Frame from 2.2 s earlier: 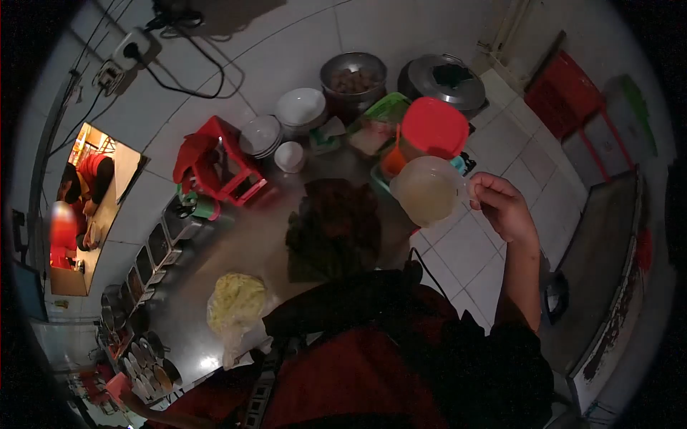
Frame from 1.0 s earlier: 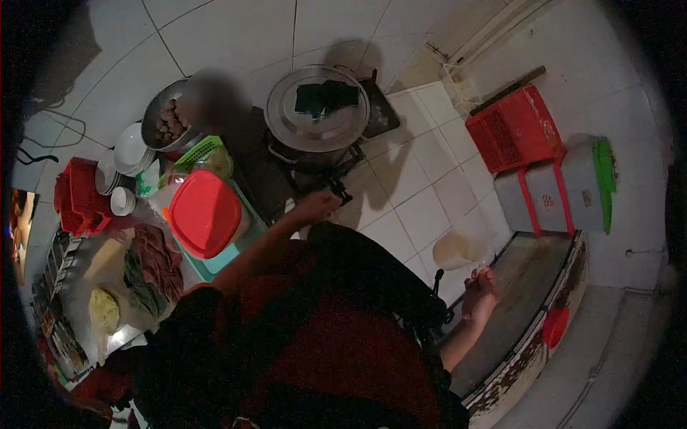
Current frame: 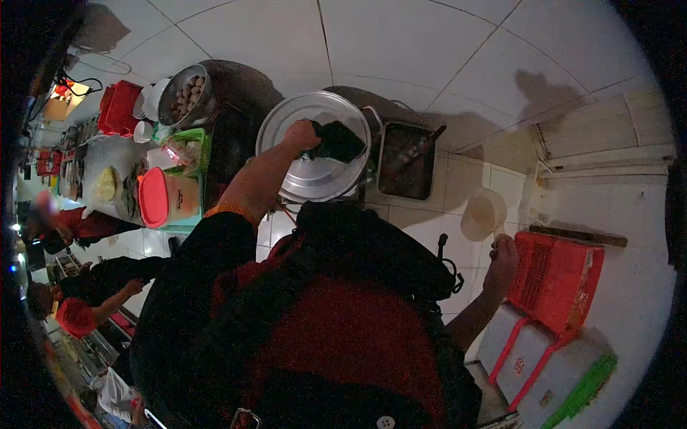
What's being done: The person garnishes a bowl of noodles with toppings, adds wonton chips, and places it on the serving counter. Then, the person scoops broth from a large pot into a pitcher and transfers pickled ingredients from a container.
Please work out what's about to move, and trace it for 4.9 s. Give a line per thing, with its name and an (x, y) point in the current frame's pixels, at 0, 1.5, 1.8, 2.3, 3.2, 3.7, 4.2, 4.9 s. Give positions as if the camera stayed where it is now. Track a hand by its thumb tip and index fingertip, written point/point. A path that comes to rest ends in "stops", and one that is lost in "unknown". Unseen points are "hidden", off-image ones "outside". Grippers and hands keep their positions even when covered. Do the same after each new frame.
clear plastic measuring jug: (484, 213) (370, 125) (414, 179) (459, 243) (329, 200) (160, 261) (166, 216) hidden
round metal pot lid: (313, 146) (245, 123) (281, 130) (310, 147) (304, 148) (304, 148) (304, 148) hidden
small dark green potholder cloth: (334, 140) (266, 112) (304, 125) (331, 145) (310, 146) (310, 146) (310, 146) hidden
left hand: (317, 138)/(307, 130) (246, 115)/(232, 108) (282, 124)/(272, 115) (311, 137)/(304, 128) (269, 260)/(271, 249) (186, 324)/(192, 325) (184, 306)/(185, 305) (150, 264)/(155, 272)
right hand: (502, 236)/(496, 237) (397, 135)/(392, 134) (450, 206)/(447, 204) (464, 267)/(462, 263) (352, 225)/(350, 212) (170, 262)/(173, 262) (173, 231)/(178, 227) (126, 219)/(124, 202)

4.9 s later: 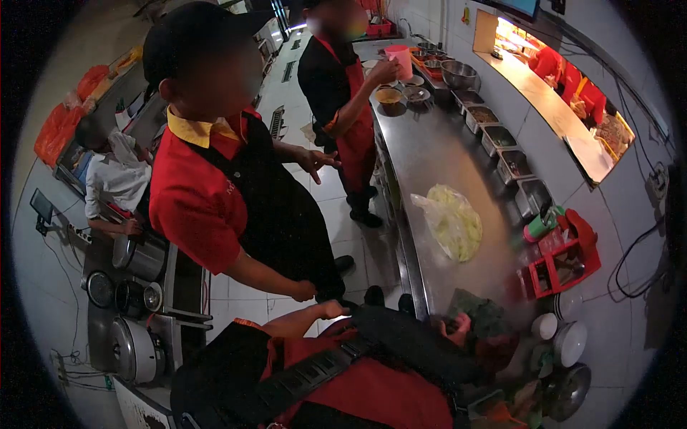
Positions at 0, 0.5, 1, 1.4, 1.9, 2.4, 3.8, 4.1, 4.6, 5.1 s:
clear plastic bag of yellow-green vegetables: (453, 222) (450, 216) (449, 212) (455, 205) (410, 202) (420, 208) (443, 203) (445, 217) (448, 223) (440, 215)
left hand: (347, 312)/(335, 314) (347, 290)/(345, 290) (347, 281)/(346, 283) (400, 211)/(395, 211) (436, 215)/(442, 192) (430, 201)/(435, 193) (414, 163)/(420, 158) (414, 178)/(421, 171) (408, 195)/(405, 190) (409, 203)/(416, 201)
right hand: (438, 323)/(461, 312) (434, 221)/(451, 193) (458, 186)/(457, 186) (480, 166)/(479, 179) (412, 173)/(416, 175) (434, 170)/(444, 157) (470, 182)/(480, 177) (484, 200)/(489, 197) (500, 232)/(503, 223) (467, 196)/(471, 181)

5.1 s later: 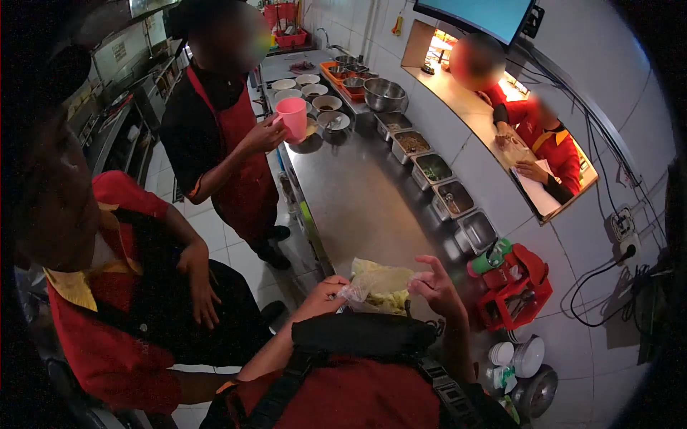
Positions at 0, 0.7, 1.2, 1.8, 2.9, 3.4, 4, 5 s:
clear plastic bag of yellow-green vegetables: (380, 287) (376, 291) (378, 306) (382, 349) (351, 420) (344, 402) (339, 377) (381, 378)
left hand: (347, 297)/(354, 292) (370, 298)/(376, 274) (386, 334)/(399, 315) (372, 372)/(361, 334) (345, 387)/(339, 383) (345, 383)/(336, 372) (347, 363)/(337, 362) (396, 347)/(394, 338)
right hand: (416, 282)/(419, 260) (392, 300)/(390, 270) (405, 314)/(404, 291) (389, 335)/(384, 330) (427, 410)/(440, 377) (356, 402)/(351, 372) (364, 397)/(371, 395) (385, 398)/(397, 405)

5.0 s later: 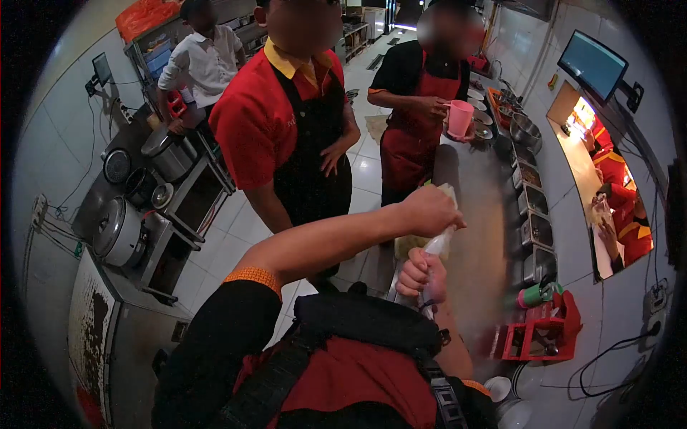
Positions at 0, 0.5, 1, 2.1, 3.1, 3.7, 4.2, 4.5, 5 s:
clear plastic bag of yellow-green vegetables: (428, 238) (453, 323) (429, 278) (432, 292) (438, 290) (436, 291) (435, 292) (438, 288) (439, 285)
left hand: (452, 225)/(453, 223) (494, 284)/(483, 268) (460, 245)/(437, 246) (441, 286)/(437, 279) (439, 282)/(441, 283) stops
right hand: (422, 249)/(424, 268) (475, 262)/(475, 257) (465, 252)/(464, 244) (439, 290)/(443, 288) (481, 230)/(502, 200) (479, 235)/(503, 202) (478, 238)/(500, 204) (525, 238)/(560, 212) (485, 257)/(518, 244)

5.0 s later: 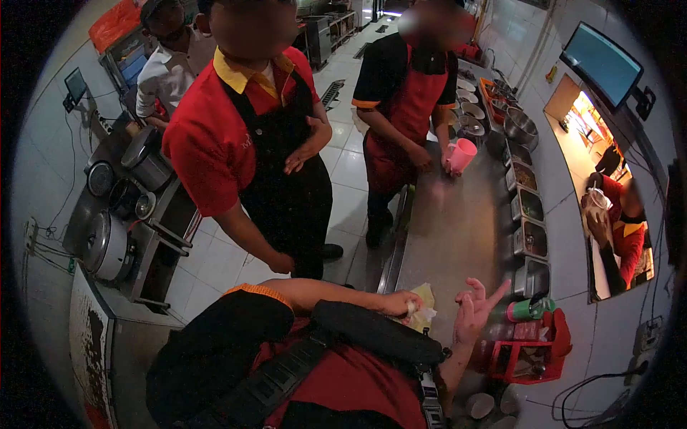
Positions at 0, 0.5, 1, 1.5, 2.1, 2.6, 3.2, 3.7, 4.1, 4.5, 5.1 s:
clear plastic bag of yellow-green vegetables: (420, 308) (418, 308) (416, 307) (412, 310) (407, 314) (415, 313) (411, 306) (416, 300) stops
right hand: (466, 294)/(506, 277) (465, 316)/(489, 272) (521, 357)/(559, 272) (408, 343)/(438, 248) (417, 348)/(448, 260) (467, 332)/(508, 271) (416, 312)/(420, 305) (416, 309)/(428, 296) (409, 312)/(425, 300) (416, 310)/(429, 301) (427, 306)/(435, 301)

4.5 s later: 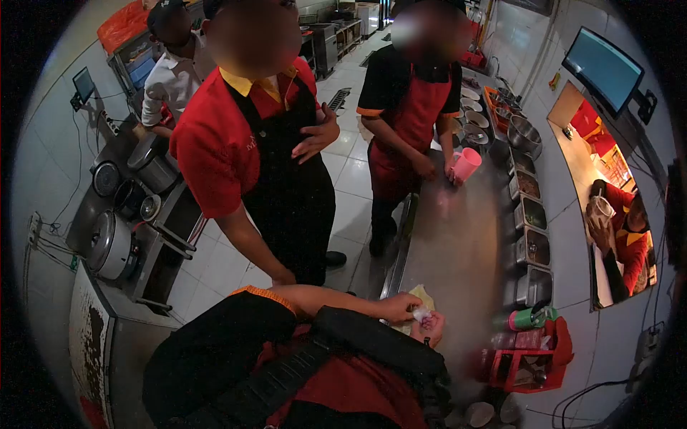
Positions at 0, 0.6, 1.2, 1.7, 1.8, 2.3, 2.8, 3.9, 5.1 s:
clear plastic bag of yellow-green vegetables: (419, 308) (416, 308) (412, 310) (413, 308) (413, 308) (418, 314) (455, 317) stops
left hand: (414, 317)/(418, 309) (421, 313)/(423, 308) (424, 308)/(427, 305) (427, 304)/(426, 309) (427, 307)/(425, 310) (429, 305)/(432, 301) (413, 289)/(412, 296) outside outside
right hand: (416, 318)/(430, 309) (427, 314)/(436, 309) (434, 310)/(439, 308) (433, 310)/(437, 308) (430, 310)/(436, 307) (442, 310)/(452, 305) (465, 330)/(474, 329) outside unknown

